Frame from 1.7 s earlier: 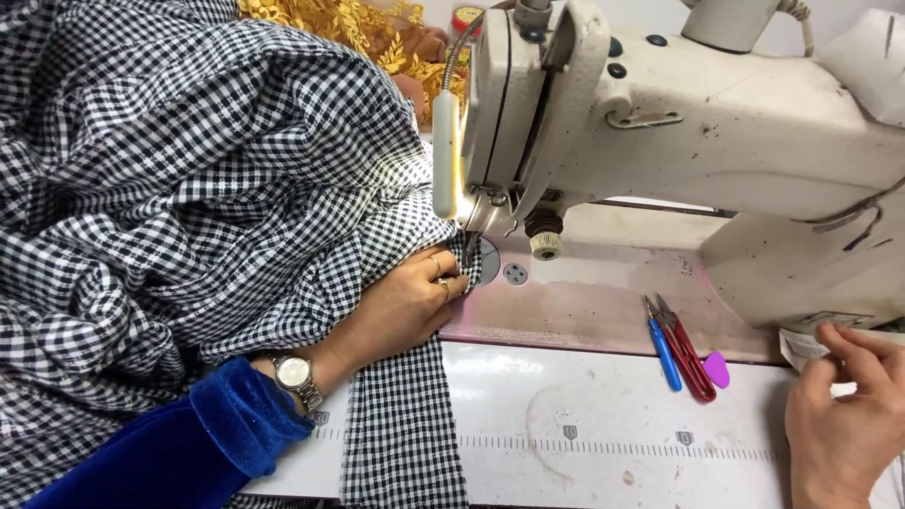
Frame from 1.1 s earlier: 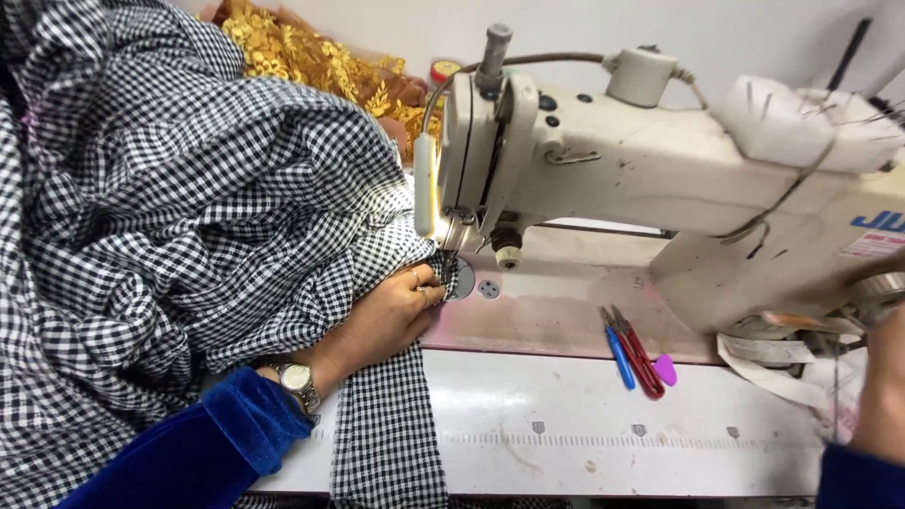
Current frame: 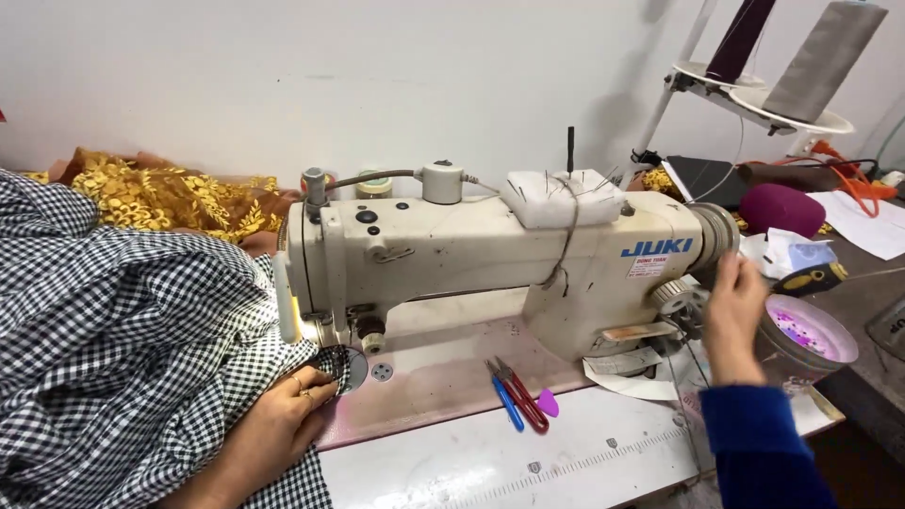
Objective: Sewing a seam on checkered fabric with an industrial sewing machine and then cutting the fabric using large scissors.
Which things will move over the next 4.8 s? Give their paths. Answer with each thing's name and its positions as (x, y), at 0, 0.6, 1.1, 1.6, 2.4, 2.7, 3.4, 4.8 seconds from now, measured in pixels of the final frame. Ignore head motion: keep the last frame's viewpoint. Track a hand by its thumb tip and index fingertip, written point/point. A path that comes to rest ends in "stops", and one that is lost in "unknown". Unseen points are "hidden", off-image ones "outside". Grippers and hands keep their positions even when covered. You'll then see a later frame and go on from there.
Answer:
black and white checkered fabric: (141, 346) (100, 361) (88, 362) (114, 348) (47, 403) (31, 410) (28, 411) (61, 405)
red thread snips: (522, 397) (522, 397) (522, 397) (522, 397) (469, 362) (360, 416) (352, 410) hidden
sewing machine handwheel: (715, 238) (727, 235) (736, 234) hidden hidden hidden hidden hidden
left hand: (332, 412)/(340, 386) (341, 403)/(348, 381) (331, 407)/(348, 384) (334, 404)/(340, 366) (315, 430)/(337, 420) (306, 431)/(330, 415) (313, 469)/(332, 446) (264, 476)/(296, 426)
right hand: (733, 252)/(718, 278) (746, 219)/(741, 260) (723, 210)/(718, 209) unknown

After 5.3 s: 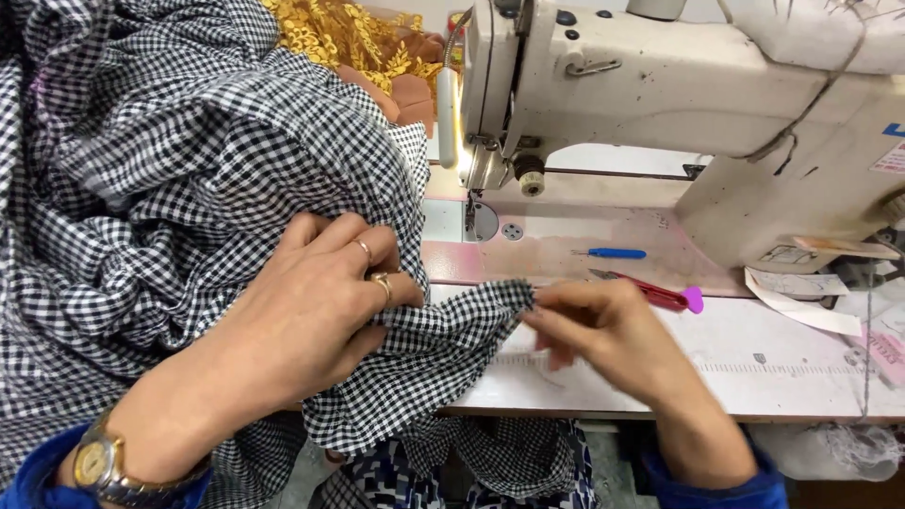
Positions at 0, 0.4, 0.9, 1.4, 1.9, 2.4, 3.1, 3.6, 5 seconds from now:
black and white checkered fabric: (212, 212) (300, 196) (300, 196) (300, 196) (300, 196) (300, 196) (300, 196) (300, 196) (147, 313)
red thread snips: (648, 291) (648, 291) (648, 291) (664, 279) (679, 268) (693, 258) outside (622, 301) (639, 318)
left hand: (379, 332)/(417, 298) (551, 315)/(539, 262) (570, 242)/(561, 254) (574, 216)/(570, 232) (589, 218)/(566, 232) (602, 236)/(584, 243) (607, 337)/(619, 302) (418, 329)/(422, 335) outside/(330, 479)
right hand: (526, 323)/(509, 306) (609, 289)/(597, 294) (648, 278)/(633, 242) (625, 279)/(603, 260) (581, 257)/(578, 279) (621, 267)/(615, 223) outside (614, 318)/(611, 289) (456, 406)/(434, 440)

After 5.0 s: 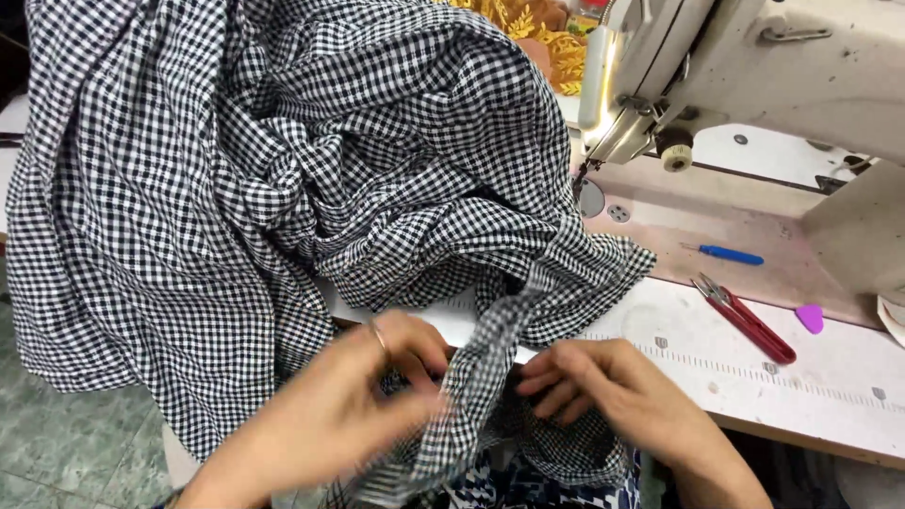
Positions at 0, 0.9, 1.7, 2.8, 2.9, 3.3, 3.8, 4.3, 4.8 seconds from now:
black and white checkered fabric: (311, 198) (343, 213) (405, 152) (434, 154) (430, 152) (415, 153) (417, 159) (406, 155) (413, 158)
left hand: (448, 411)/(448, 376) (481, 342)/(485, 359) (601, 208)/(581, 243) (588, 240)/(592, 266) (585, 244)/(591, 270) (602, 248)/(587, 263) (582, 258)/(563, 260) (567, 263)/(577, 242) (601, 282)/(594, 246)
right hand: (554, 349)/(520, 378) (636, 330)/(618, 339) (794, 257)/(724, 269) (766, 294)/(757, 268) (768, 301)/(756, 271) (747, 316)/(732, 294) (749, 322)/(733, 302) (725, 316)/(720, 281) (725, 294)/(707, 275)

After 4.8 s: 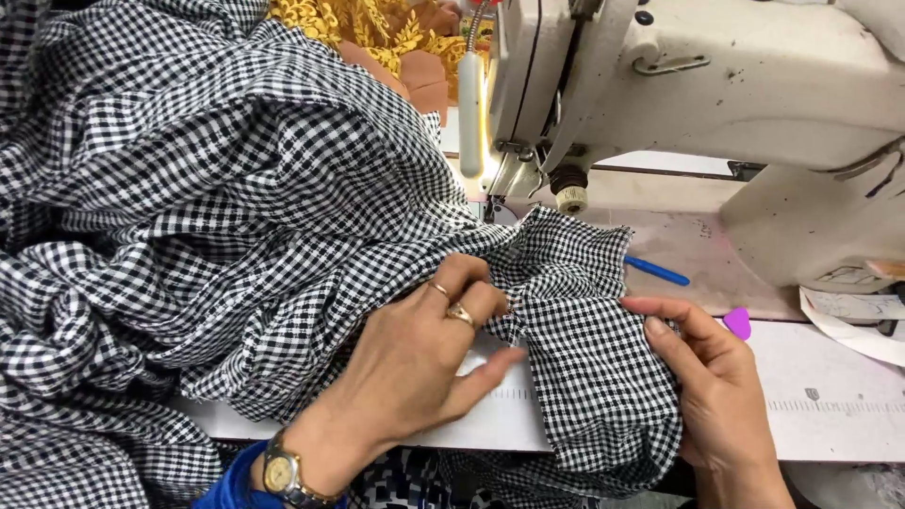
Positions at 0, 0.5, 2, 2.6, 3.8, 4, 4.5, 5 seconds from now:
black and white checkered fabric: (269, 240) (274, 240) (276, 250) (266, 263) (277, 264) (275, 261) (270, 263) (255, 284)
red thread snips: hidden hidden (647, 308) (533, 367) (703, 373) (729, 374) stops
left hand: (510, 349)/(497, 309) (472, 327)/(461, 324) (452, 339)/(463, 329) (454, 346)/(461, 330) (451, 358)/(467, 332) (474, 369)/(476, 315) (469, 353)/(490, 313) (476, 348)/(494, 336)
right hand: (648, 326)/(628, 305) (636, 326)/(618, 308) (659, 351)/(647, 303) (517, 376)/(532, 353) (633, 335)/(641, 348) (572, 357)/(589, 370) (611, 382)/(612, 386) (541, 376)/(513, 317)

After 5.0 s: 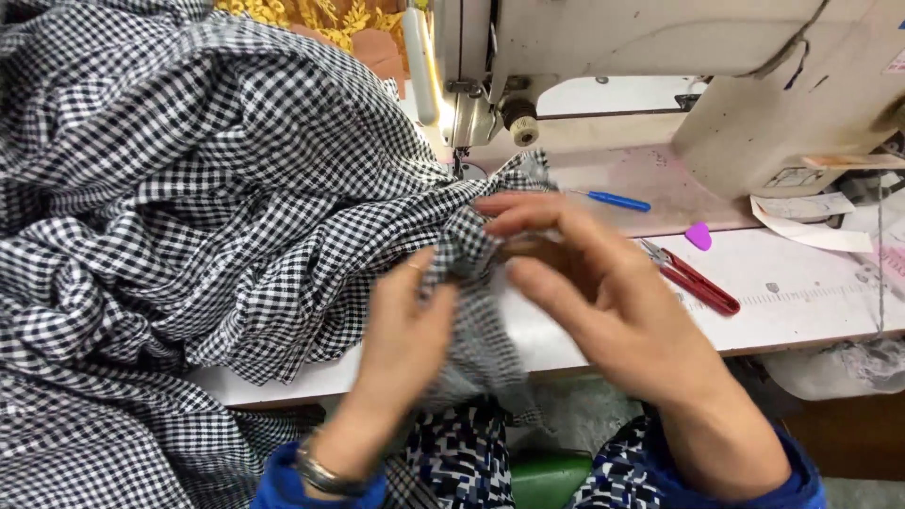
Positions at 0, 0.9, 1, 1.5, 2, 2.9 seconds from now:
black and white checkered fabric: (247, 240) (209, 230) (206, 229) (180, 237) (191, 247) (209, 234)
left hand: (462, 287)/(477, 272) (369, 213)/(400, 227) (387, 225)/(418, 235) (384, 300)/(372, 260) (393, 325)/(402, 279) (395, 245)/(420, 225)
right hand: (515, 274)/(485, 232) (493, 238)/(482, 232) (492, 227)/(486, 224) (472, 221)/(489, 225) (490, 225)/(499, 227) (505, 232)/(500, 232)

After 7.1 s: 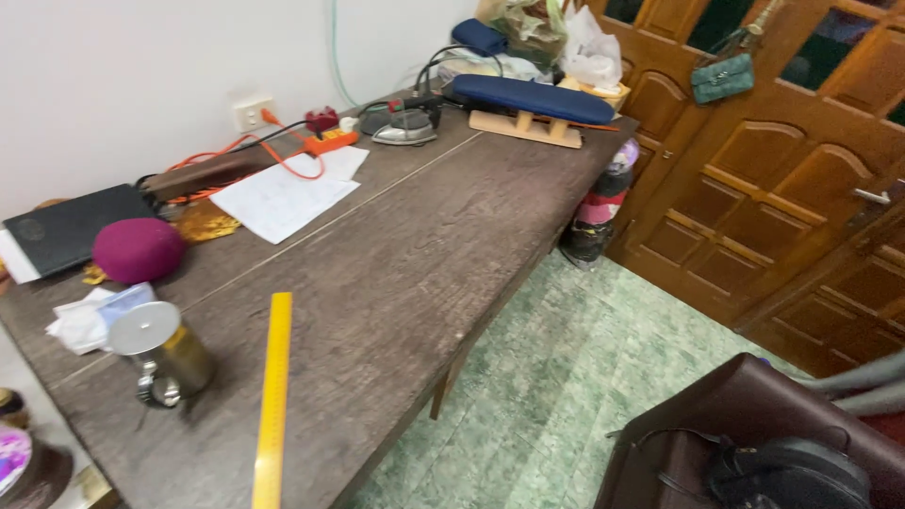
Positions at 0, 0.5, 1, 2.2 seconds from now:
blue padded sleeve ironing board: (532, 99) (532, 99) (532, 99) (528, 130)

